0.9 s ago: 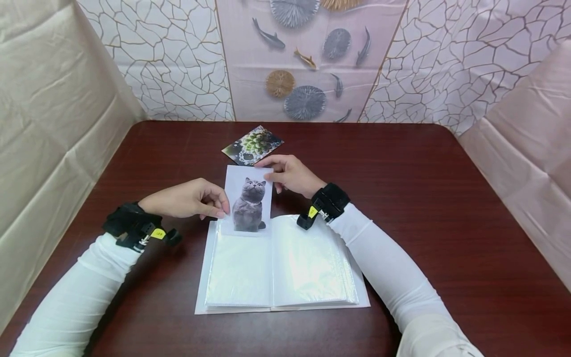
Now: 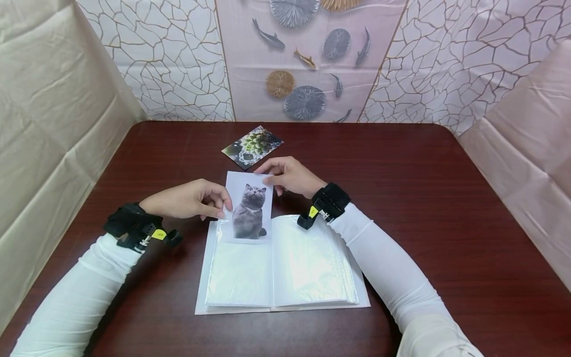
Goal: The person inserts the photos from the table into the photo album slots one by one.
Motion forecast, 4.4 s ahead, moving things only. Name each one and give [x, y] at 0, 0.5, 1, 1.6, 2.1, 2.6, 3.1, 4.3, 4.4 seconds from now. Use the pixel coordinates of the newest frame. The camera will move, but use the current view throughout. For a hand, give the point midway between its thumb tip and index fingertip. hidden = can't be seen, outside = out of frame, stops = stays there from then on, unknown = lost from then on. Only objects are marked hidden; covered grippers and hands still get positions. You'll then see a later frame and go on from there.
gray cat photo: [248, 207] [248, 214] [248, 217] [248, 225] [247, 229] [246, 235] [246, 240] [245, 252] [245, 254]
left hand: [234, 213] [240, 197] [240, 198] [240, 202] [240, 205] [239, 207] [238, 210] [234, 217] [234, 217]
right hand: [266, 179] [265, 183] [265, 186] [265, 193] [264, 196] [264, 201] [265, 204] [263, 210] [263, 212]

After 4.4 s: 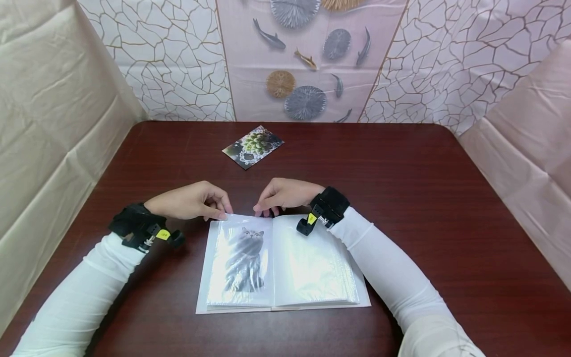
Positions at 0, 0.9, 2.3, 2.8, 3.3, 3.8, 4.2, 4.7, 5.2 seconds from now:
green succulent photo: [253, 147] [253, 147] [258, 146] [258, 146] [257, 152] [259, 150] [252, 154] [265, 152] [269, 159]
left hand: [235, 217] [239, 212] [247, 153] [244, 157] [242, 157] [242, 158] [232, 153] [242, 151] [246, 155]
right hand: [264, 212] [264, 218] [324, 226] [326, 225] [320, 224] [320, 224] [317, 222] [310, 219] [308, 219]

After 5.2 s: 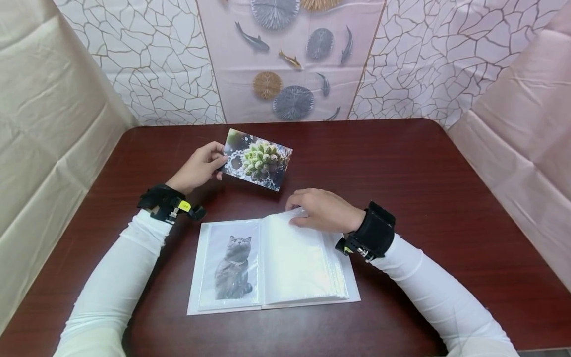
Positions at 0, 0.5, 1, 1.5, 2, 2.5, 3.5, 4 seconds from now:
green succulent photo: [256, 160] [258, 163] [260, 167] [263, 171] [266, 176] [268, 179] [269, 180] [270, 184]
left hand: [234, 157] [236, 159] [238, 161] [242, 165] [246, 169] [248, 171] [251, 167] [254, 167]
right hand: [295, 217] [293, 218] [298, 219] [301, 215] [303, 211] [306, 203] [305, 197] [303, 197]

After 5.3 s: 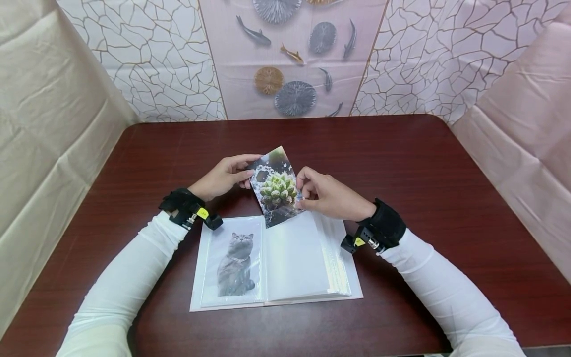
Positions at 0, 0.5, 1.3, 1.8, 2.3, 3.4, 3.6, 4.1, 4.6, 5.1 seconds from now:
green succulent photo: [277, 186] [278, 190] [281, 195] [282, 199] [283, 203] [285, 211] [286, 213] [286, 216] [287, 221] [287, 224]
left hand: [265, 165] [266, 167] [270, 172] [272, 174] [274, 177] [276, 184] [276, 185] [277, 187] [278, 190] [279, 193]

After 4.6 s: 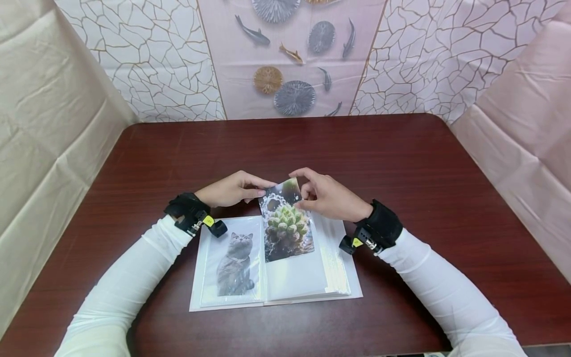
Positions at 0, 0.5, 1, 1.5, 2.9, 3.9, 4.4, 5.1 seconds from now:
green succulent photo: [286, 220] [286, 224] [287, 228] [288, 232] [290, 247] [294, 251] stops
left hand: [277, 190] [278, 193] [279, 196] [280, 200] [279, 207] [258, 205] [238, 214] [231, 220]
right hand: [298, 192] [299, 195] [299, 198] [300, 200] [302, 206] [298, 212] [301, 217] [304, 224]

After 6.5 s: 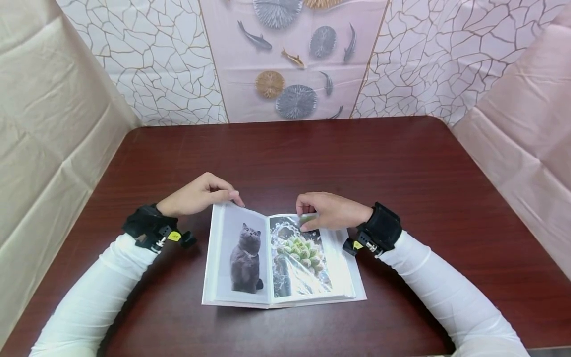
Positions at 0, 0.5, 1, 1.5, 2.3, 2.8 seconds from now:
gray cat photo: [243, 253] [258, 251] hidden hidden hidden hidden
white photo album: [277, 258] [289, 256] [299, 255] [300, 253] [306, 253] [311, 255]
left hand: [245, 200] [257, 202] [272, 209] [287, 209] [291, 218] [288, 219]
right hand: [307, 223] [306, 224] [297, 209] [300, 198] [315, 203] [318, 210]

